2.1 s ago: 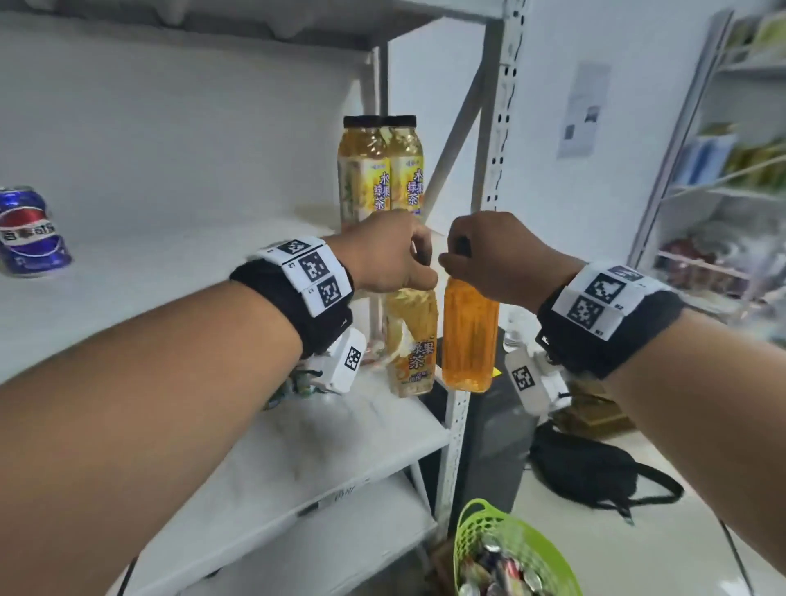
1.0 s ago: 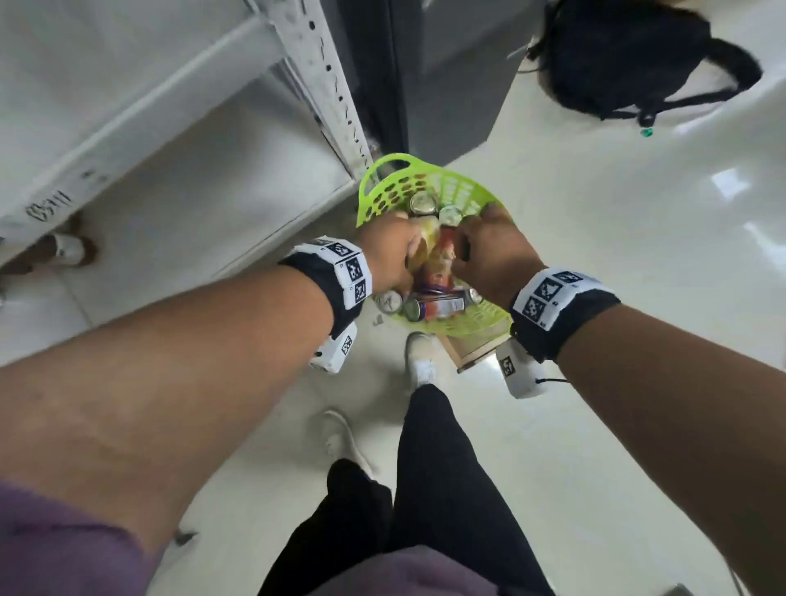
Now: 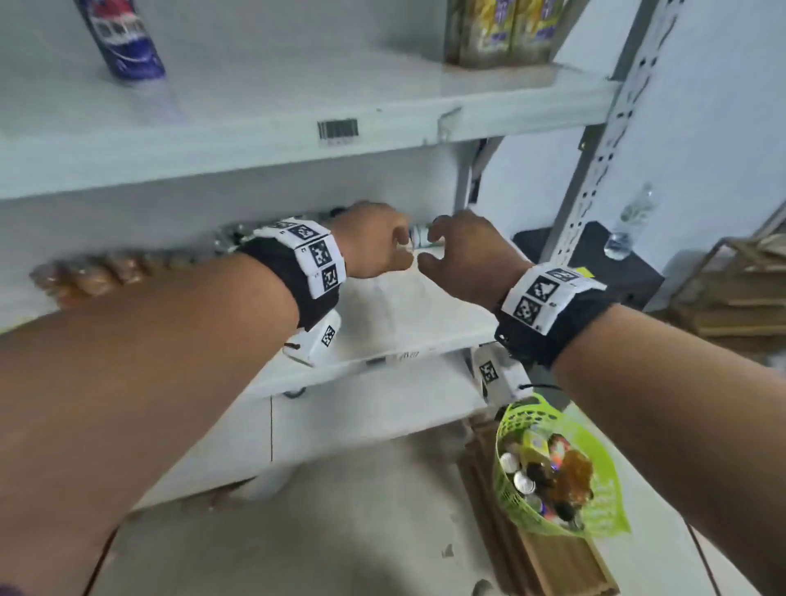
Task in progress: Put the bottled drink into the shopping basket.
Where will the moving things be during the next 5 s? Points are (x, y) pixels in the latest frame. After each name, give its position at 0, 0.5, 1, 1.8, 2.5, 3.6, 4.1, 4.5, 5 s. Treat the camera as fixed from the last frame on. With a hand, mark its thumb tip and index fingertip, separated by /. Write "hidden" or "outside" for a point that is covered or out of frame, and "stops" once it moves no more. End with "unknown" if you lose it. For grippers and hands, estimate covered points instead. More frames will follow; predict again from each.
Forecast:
yellow fruit tea bottle: (486, 27) (486, 27) outside outside outside outside outside outside outside
left hand: (411, 256)/(403, 246) (378, 9)/(370, 14) outside outside outside outside (276, 3)/outside (280, 24)/(274, 14) outside
right hand: (421, 256)/(432, 241) outside outside outside outside outside outside outside outside

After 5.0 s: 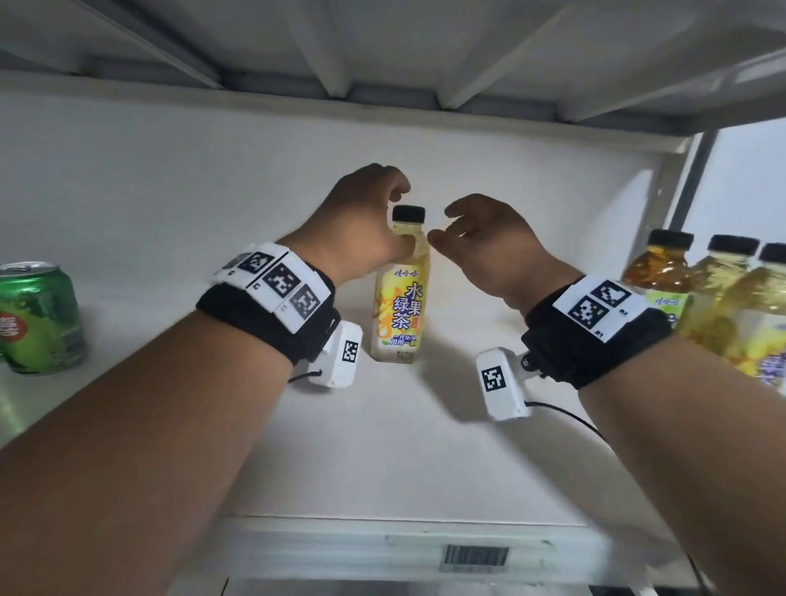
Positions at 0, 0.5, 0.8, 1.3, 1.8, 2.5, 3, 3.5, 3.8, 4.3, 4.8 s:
green-label Longjing tea bottle: (660, 285) (660, 285) (650, 320) (554, 272) (578, 250) (564, 257) (551, 272) (509, 293) (505, 293) (511, 302) (509, 285)
yellow fruit tea bottle: (755, 326) (755, 326) (755, 326) (755, 326) (755, 326) (755, 326) (755, 326) (755, 326) (755, 326) (755, 326) outside
left hand: (412, 241)/(403, 194) (637, 278)/(605, 247) (640, 306)/(615, 300) (568, 244)/(526, 246) (552, 275)/(551, 262) (573, 290)/(552, 280) (558, 297)/(541, 285) (515, 319)/(505, 304) (513, 313)/(496, 302) (547, 256)/(522, 238) (744, 312)/(720, 287)
right hand: (431, 229)/(445, 214) (655, 227)/(655, 205) (629, 229)/(628, 223) (545, 265)/(538, 241) (563, 246)/(557, 241) (572, 236)/(559, 238) (565, 251)/(552, 242) (519, 274)/(522, 266) (512, 274)/(517, 269) (575, 250)/(582, 237) (762, 264)/(776, 245)

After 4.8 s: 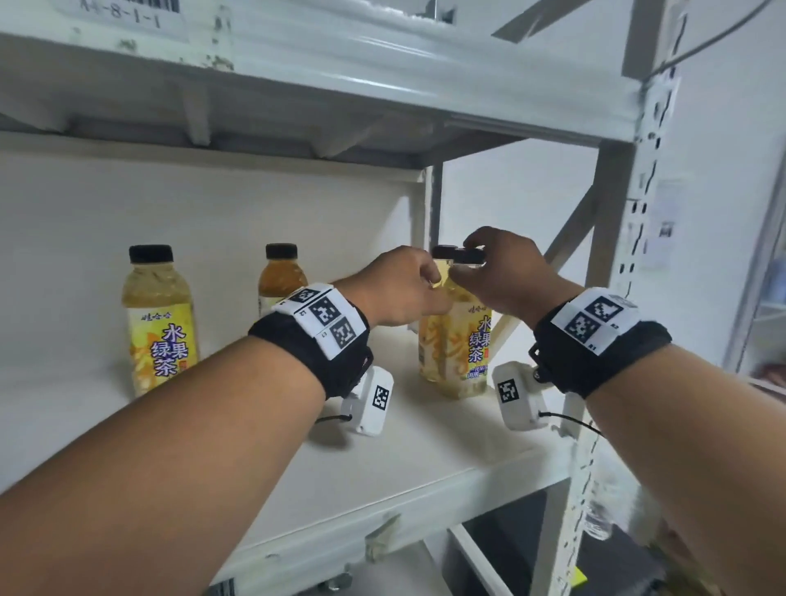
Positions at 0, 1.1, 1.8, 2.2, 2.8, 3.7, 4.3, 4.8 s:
yellow fruit tea bottle: (467, 326) (11, 438) (6, 434) (23, 430) (15, 429) outside (55, 420) (49, 423)
left hand: (449, 302)/(437, 285) (45, 412)/(48, 380) outside/(44, 487) (23, 572)/(56, 487) (30, 561)/(67, 461) (25, 547)/(41, 474) (43, 557)/(73, 469) (51, 571)/(59, 471)
right hand: (456, 264)/(466, 249) (50, 387)/(89, 379) outside/(92, 435) (46, 483)/(93, 445) (45, 470)/(71, 445) (5, 453)/(75, 473) (87, 454)/(93, 452) (29, 466)/(71, 446)

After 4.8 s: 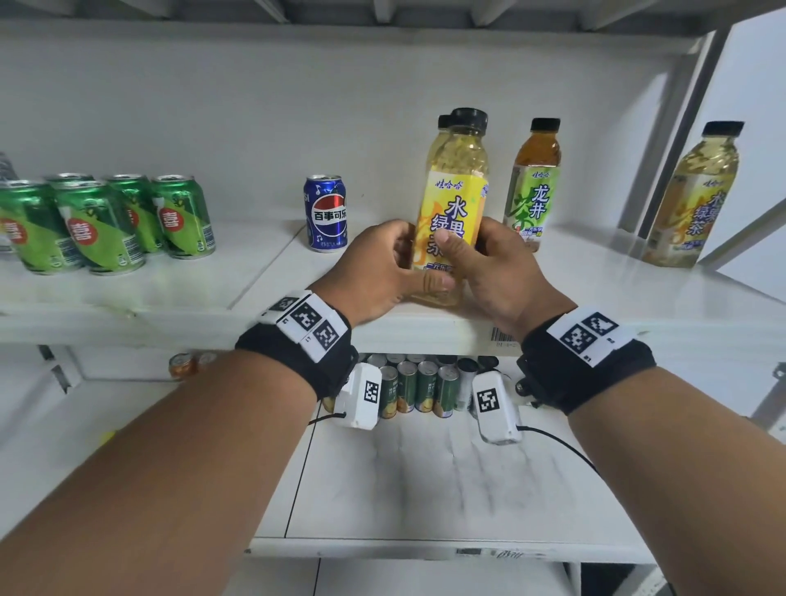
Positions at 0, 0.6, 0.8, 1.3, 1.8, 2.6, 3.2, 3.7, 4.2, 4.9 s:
yellow fruit tea bottle: (452, 209) (447, 212) (444, 216) (453, 197) (452, 174) stops
yellow fruit tea bottle: (694, 197) (694, 197) (694, 197) (694, 197) (694, 197) (683, 211) (546, 221) (476, 221) (467, 215) (464, 210)
left hand: (457, 285)/(432, 248) (440, 262)/(424, 250) (436, 180)/(421, 181) (476, 116)/(459, 112) (527, 113)/(518, 105) (673, 159)/(658, 155) (583, 211)/(562, 198) (491, 237)/(479, 203) (479, 283)/(465, 262) (455, 284)/(445, 255)
right hand: (440, 232)/(441, 234) (446, 228)/(464, 202) (450, 206)/(469, 170) (457, 173)/(466, 155) (522, 148)/(525, 133) (716, 147)/(692, 141) (572, 104)/(570, 107) (478, 176)/(500, 171) (453, 220)/(472, 224) (437, 249)/(458, 240)

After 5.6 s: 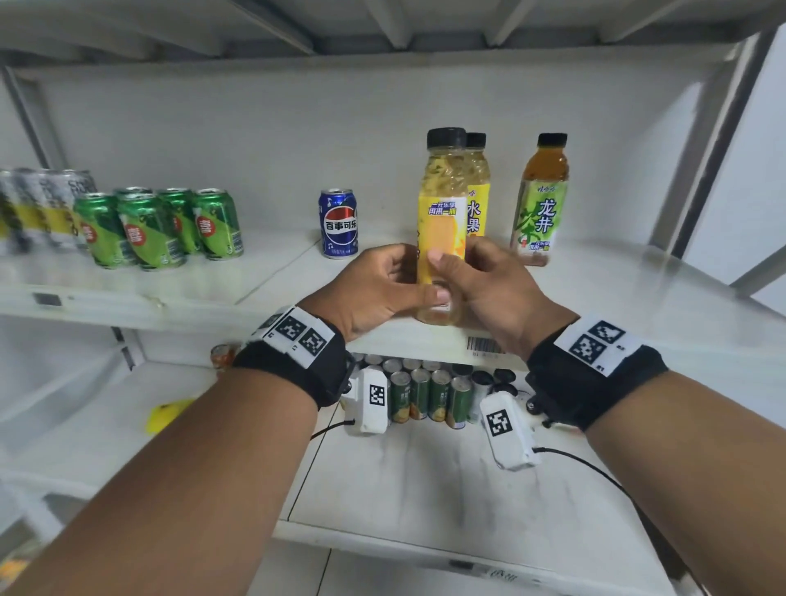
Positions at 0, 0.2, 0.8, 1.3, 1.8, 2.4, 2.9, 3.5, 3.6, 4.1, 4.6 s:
green-label Longjing tea bottle: (542, 202) (542, 202) (542, 202) (542, 202) (542, 202) (542, 202) (542, 202) (542, 202) (542, 202) (542, 202) (536, 183)
yellow fruit tea bottle: (478, 197) (478, 197) (478, 197) (478, 197) (478, 197) (478, 197) (478, 197) (478, 197) (478, 197) (465, 207) (471, 207)
yellow fruit tea bottle: (443, 229) (453, 227) (446, 232) (428, 231) (424, 227) (429, 228) (435, 222) (527, 182) (522, 190) (517, 199) (518, 198)
left hand: (443, 296)/(437, 267) (445, 288)/(440, 267) (456, 297)/(441, 274) (436, 288)/(433, 268) (444, 294)/(431, 262) (449, 294)/(436, 268) (445, 262)/(439, 247) (465, 186)/(426, 161) (471, 198)/(435, 183) (474, 225)/(472, 217) (486, 225)/(481, 220)
right hand: (431, 248)/(433, 253) (447, 240)/(443, 245) (435, 257)/(434, 254) (445, 244)/(441, 249) (444, 251)/(454, 247) (444, 253)/(450, 250) (429, 198)/(454, 196) (511, 171)/(523, 170) (506, 181)/(520, 182) (510, 201)/(551, 194) (505, 209)/(522, 191)

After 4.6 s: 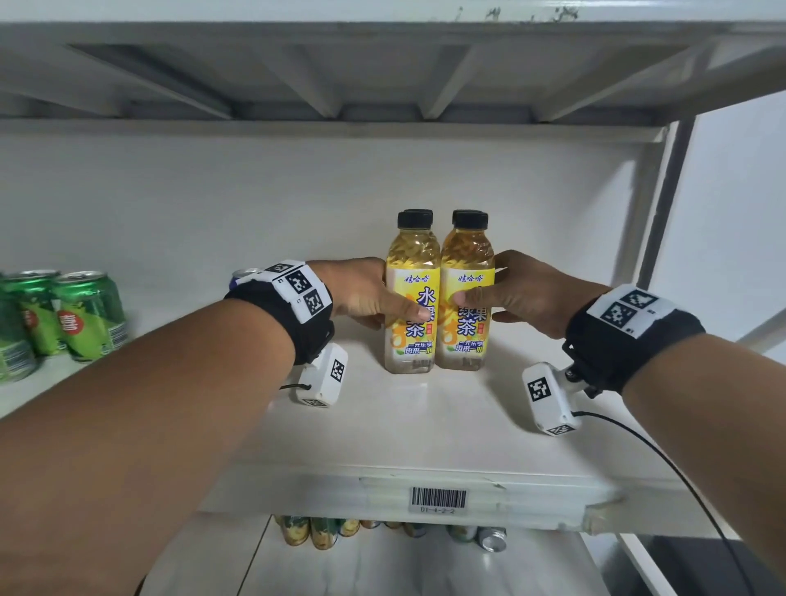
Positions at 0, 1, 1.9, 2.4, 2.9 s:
green-label Longjing tea bottle: (477, 273) (465, 236) (573, 241) (623, 244) hidden
yellow fruit tea bottle: (413, 294) (417, 293) (520, 296) (572, 297) (574, 297)
yellow fruit tea bottle: (465, 292) (473, 297) (581, 301) (630, 304) (631, 303)
left hand: (432, 316)/(427, 305) (433, 323)/(438, 303) (536, 319)/(535, 308) (588, 322)/(588, 310) (604, 306)/(564, 304)
right hand: (452, 298)/(470, 272) (466, 303)/(456, 278) (570, 306)/(553, 286) (621, 310)/(603, 288) (612, 291)/(649, 269)

